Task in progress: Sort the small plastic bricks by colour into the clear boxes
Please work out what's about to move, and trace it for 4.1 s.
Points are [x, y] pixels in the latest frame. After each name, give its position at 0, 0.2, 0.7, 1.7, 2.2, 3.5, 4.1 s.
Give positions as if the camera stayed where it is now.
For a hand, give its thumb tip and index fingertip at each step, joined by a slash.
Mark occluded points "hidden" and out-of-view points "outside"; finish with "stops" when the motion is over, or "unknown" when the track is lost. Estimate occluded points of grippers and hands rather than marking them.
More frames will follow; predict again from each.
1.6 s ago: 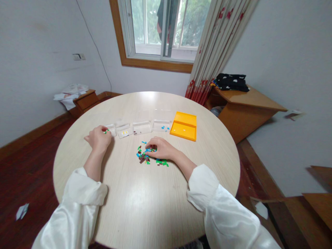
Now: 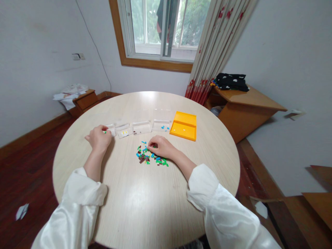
small blue brick: [148, 147] [148, 146] [149, 144] [150, 140] [151, 137] [149, 140] [147, 140]
left hand: [107, 131]/[108, 131] [107, 130]/[109, 130] [109, 127]/[110, 126] [112, 126]/[114, 125] [122, 127]/[123, 127] [148, 143]/[148, 141] [148, 142]/[147, 141]
right hand: [149, 148]/[149, 149] [148, 147]/[149, 148] [150, 145]/[149, 146] [150, 140]/[150, 142] [152, 140]/[149, 139] [151, 141]/[148, 140] [149, 141]/[146, 140]

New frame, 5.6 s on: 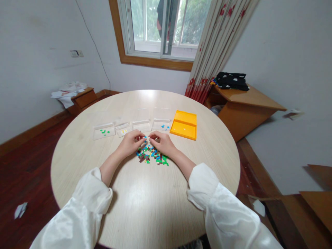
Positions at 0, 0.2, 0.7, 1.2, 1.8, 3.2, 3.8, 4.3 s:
small blue brick: [145, 137] [144, 136] [143, 134] [143, 135] [146, 138] [150, 138] [169, 126] [168, 126]
right hand: [150, 140]/[148, 139] [151, 139]/[148, 138] [151, 139]/[148, 138] [150, 139]/[148, 139] [148, 142]/[146, 142] [151, 139]/[149, 139] [170, 126]/[169, 125] [169, 126]/[168, 127]

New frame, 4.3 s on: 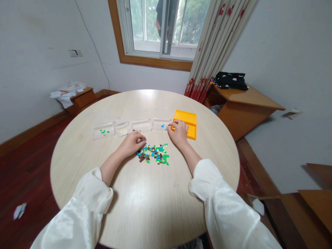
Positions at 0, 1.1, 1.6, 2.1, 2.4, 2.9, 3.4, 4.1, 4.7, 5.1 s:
small blue brick: [145, 141] [144, 140] [143, 139] [143, 138] [143, 139] [146, 140] [147, 141] [147, 141] [152, 136] [162, 127]
right hand: [169, 126]/[168, 126] [169, 126]/[168, 127] [169, 126]/[167, 127] [169, 127]/[166, 127] [163, 129]/[161, 129] [150, 140]/[148, 137] [147, 142]/[146, 142] [148, 141]/[147, 142] [152, 137]/[151, 138] [163, 128]/[162, 130]

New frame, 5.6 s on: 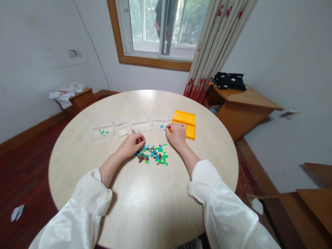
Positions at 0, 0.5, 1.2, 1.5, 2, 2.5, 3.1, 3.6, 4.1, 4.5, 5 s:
small blue brick: hidden hidden hidden hidden hidden hidden [144, 143] [143, 143] [143, 141] [139, 133] [139, 133]

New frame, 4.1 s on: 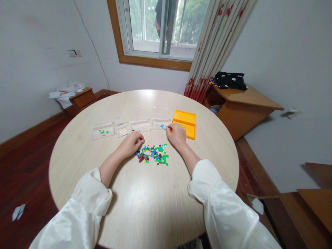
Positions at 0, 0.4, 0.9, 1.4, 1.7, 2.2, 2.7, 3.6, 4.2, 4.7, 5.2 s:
small blue brick: [143, 141] [139, 133] [139, 133] [138, 133] [139, 133] [142, 137] [146, 139] [146, 140] [152, 134] [167, 126] [167, 127]
left hand: [143, 141]/[143, 143] [139, 134]/[139, 135] [139, 134]/[140, 132] [139, 134]/[140, 133] [139, 136]/[141, 134] [142, 138]/[141, 139] [145, 139]/[145, 141] [148, 140]/[150, 136] [147, 140]/[148, 139] [147, 141]/[147, 142] [146, 142]/[147, 143]
right hand: [169, 128]/[167, 129] [168, 128]/[167, 129] [168, 128]/[167, 129] [169, 128]/[167, 129] [169, 127]/[167, 129] [159, 132]/[157, 132] [148, 141]/[146, 139] [148, 142]/[146, 142] [154, 135]/[152, 135] [168, 126]/[166, 127] [169, 127]/[168, 128]

